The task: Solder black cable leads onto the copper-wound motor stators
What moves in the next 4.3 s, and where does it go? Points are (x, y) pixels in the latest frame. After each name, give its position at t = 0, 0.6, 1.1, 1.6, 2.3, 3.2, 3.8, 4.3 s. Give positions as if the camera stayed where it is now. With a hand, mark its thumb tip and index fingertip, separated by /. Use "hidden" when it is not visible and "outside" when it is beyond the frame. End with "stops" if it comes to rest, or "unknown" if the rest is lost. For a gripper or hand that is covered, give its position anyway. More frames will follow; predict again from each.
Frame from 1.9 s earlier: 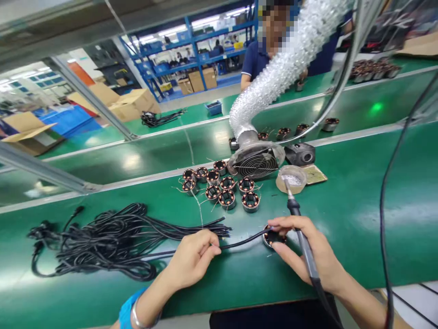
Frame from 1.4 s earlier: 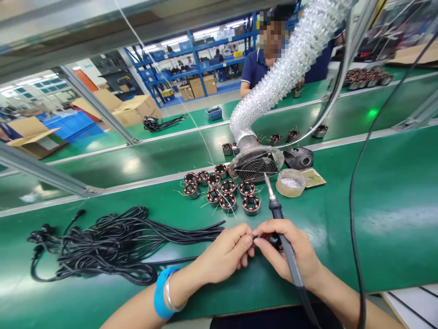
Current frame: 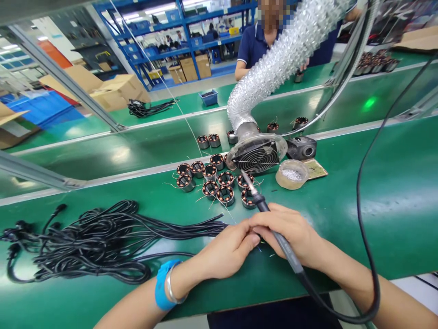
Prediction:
soldering iron: (279, 238) (288, 236) (286, 237) (345, 261) (346, 253) (336, 258) (351, 268) (348, 264)
copper-wound motor stator: hidden (264, 234) (261, 234) (277, 232) stops
black power cable: (171, 254) (173, 251) (168, 252) (176, 252) (180, 252) stops
left hand: (258, 234)/(257, 242) (262, 225)/(252, 234) (263, 224)/(250, 232) (255, 225)/(254, 231) (255, 224)/(253, 233) (258, 221)/(252, 234) stops
right hand: (261, 228)/(250, 228) (267, 224)/(256, 222) (271, 228)/(254, 226) (316, 248)/(302, 234) (309, 237)/(305, 232) (302, 241)/(298, 237) (310, 249)/(308, 238) (305, 241)/(305, 228)

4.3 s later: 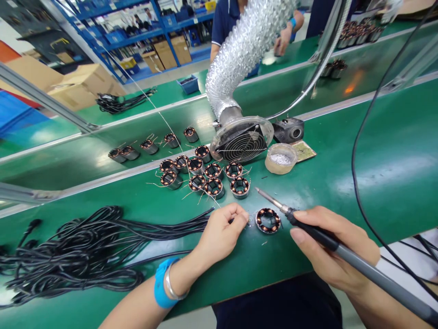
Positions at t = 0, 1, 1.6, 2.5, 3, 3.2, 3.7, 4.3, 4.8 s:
soldering iron: (337, 247) (280, 232) (324, 251) (323, 269) (339, 277) (342, 277) (278, 245) (287, 254) (296, 235)
black power cable: (170, 254) (159, 265) (167, 263) (167, 262) (167, 262) (167, 262) (165, 264) (158, 267) (160, 270)
solder wire: (168, 123) (155, 133) (160, 125) (160, 127) (160, 127) (160, 127) (159, 130) (160, 129) (162, 131)
left hand: (248, 213)/(244, 226) (250, 218)/(242, 227) (251, 216)/(245, 228) (251, 217)/(246, 229) (251, 218)/(245, 230) (251, 218)/(245, 230) (249, 220)/(246, 241) (259, 226)/(248, 239) (257, 221)/(246, 234)
right hand: (294, 227)/(293, 215) (261, 224)/(256, 214) (290, 233)/(277, 215) (294, 251)/(279, 242) (303, 252)/(288, 242) (304, 251)/(288, 239) (261, 229)/(247, 228) (268, 232)/(257, 233) (270, 221)/(269, 218)

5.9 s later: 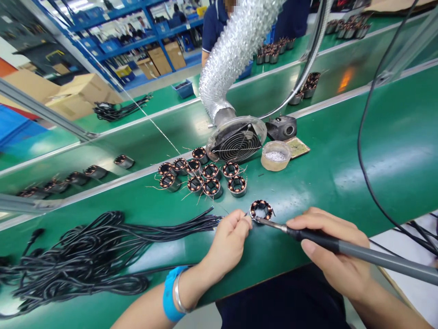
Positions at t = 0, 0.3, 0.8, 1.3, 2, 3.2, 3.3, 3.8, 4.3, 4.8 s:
soldering iron: (339, 247) (333, 259) (345, 257) (336, 204) (281, 225) (270, 221) (269, 227) (297, 223) (271, 217) (281, 211)
copper-wound motor stator: (261, 212) (261, 212) (261, 212) (261, 212) (260, 212) (257, 220) (257, 224) (272, 247) (276, 252) (276, 252)
copper-wound motor stator: (237, 186) (237, 186) (237, 186) (237, 186) (237, 186) (237, 186) (237, 186) (239, 188) (250, 212) (261, 209)
black power cable: (164, 269) (165, 269) (164, 268) (167, 267) (164, 265) (170, 265) (176, 267) (219, 265) stops
solder wire: (163, 134) (163, 135) (162, 135) (163, 135) (163, 125) (167, 127) (151, 138) (158, 127) (176, 122) (160, 129)
left hand: (251, 218)/(246, 230) (251, 217)/(246, 230) (251, 216)/(246, 230) (252, 216)/(246, 231) (254, 217)/(244, 223) (252, 225)/(254, 230) (254, 235)/(260, 230) (231, 202)/(240, 194) (238, 210)/(237, 217) (243, 205)/(238, 214)
right hand: (302, 238)/(290, 230) (300, 243)/(284, 238) (309, 240)/(294, 227) (305, 189)/(303, 176) (263, 218)/(254, 212) (258, 215)/(246, 213) (260, 215)/(248, 213) (275, 224)/(269, 211) (255, 222)/(248, 202) (266, 219)/(259, 198)

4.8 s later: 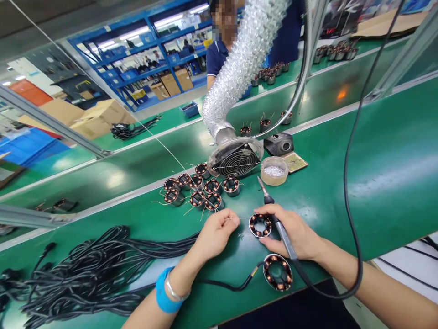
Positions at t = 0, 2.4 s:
solder wire: (168, 151) (171, 213)
left hand: (243, 220)/(238, 229) (161, 272)/(164, 276)

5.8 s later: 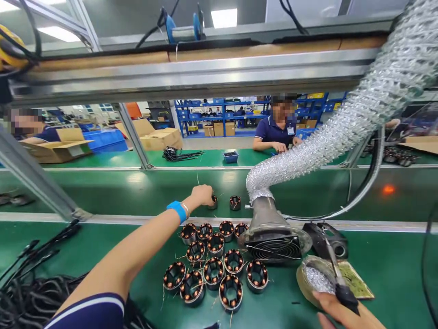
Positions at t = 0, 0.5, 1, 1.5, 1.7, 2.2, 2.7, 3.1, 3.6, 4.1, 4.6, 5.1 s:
copper-wound motor stator: (212, 201) (220, 200) (162, 227) hidden hidden hidden hidden hidden hidden hidden hidden hidden
copper-wound motor stator: (235, 203) (229, 201) (168, 220) hidden hidden hidden hidden hidden hidden hidden hidden hidden
solder wire: hidden hidden hidden hidden (232, 219) (229, 211) (226, 202) (230, 183) (229, 184) (228, 186) (212, 200) (218, 199)
left hand: (215, 200)/(212, 196) (227, 196)/(224, 193) (166, 223)/(163, 218) outside/(239, 323) outside outside outside outside (268, 328)/outside outside outside outside

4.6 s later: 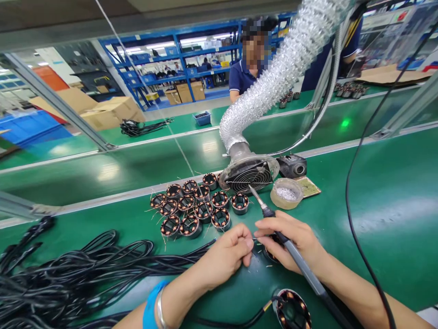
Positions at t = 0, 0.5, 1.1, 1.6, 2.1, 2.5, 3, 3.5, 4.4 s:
soldering iron: (289, 245) (286, 248) (337, 259) (337, 256) (336, 255) (329, 265) (339, 290) (331, 286) (337, 275)
black power cable: (181, 269) (192, 266) (194, 274) (193, 270) (195, 268) stops
solder wire: (181, 151) (188, 149) (192, 153) stops
right hand: (264, 234)/(257, 225) (263, 236)/(257, 232) (303, 250)/(296, 244) (304, 247)/(296, 243) (302, 247)/(295, 243) (300, 257)/(289, 251) (306, 271)/(290, 260) (301, 270)/(284, 263) (304, 257)/(296, 237)

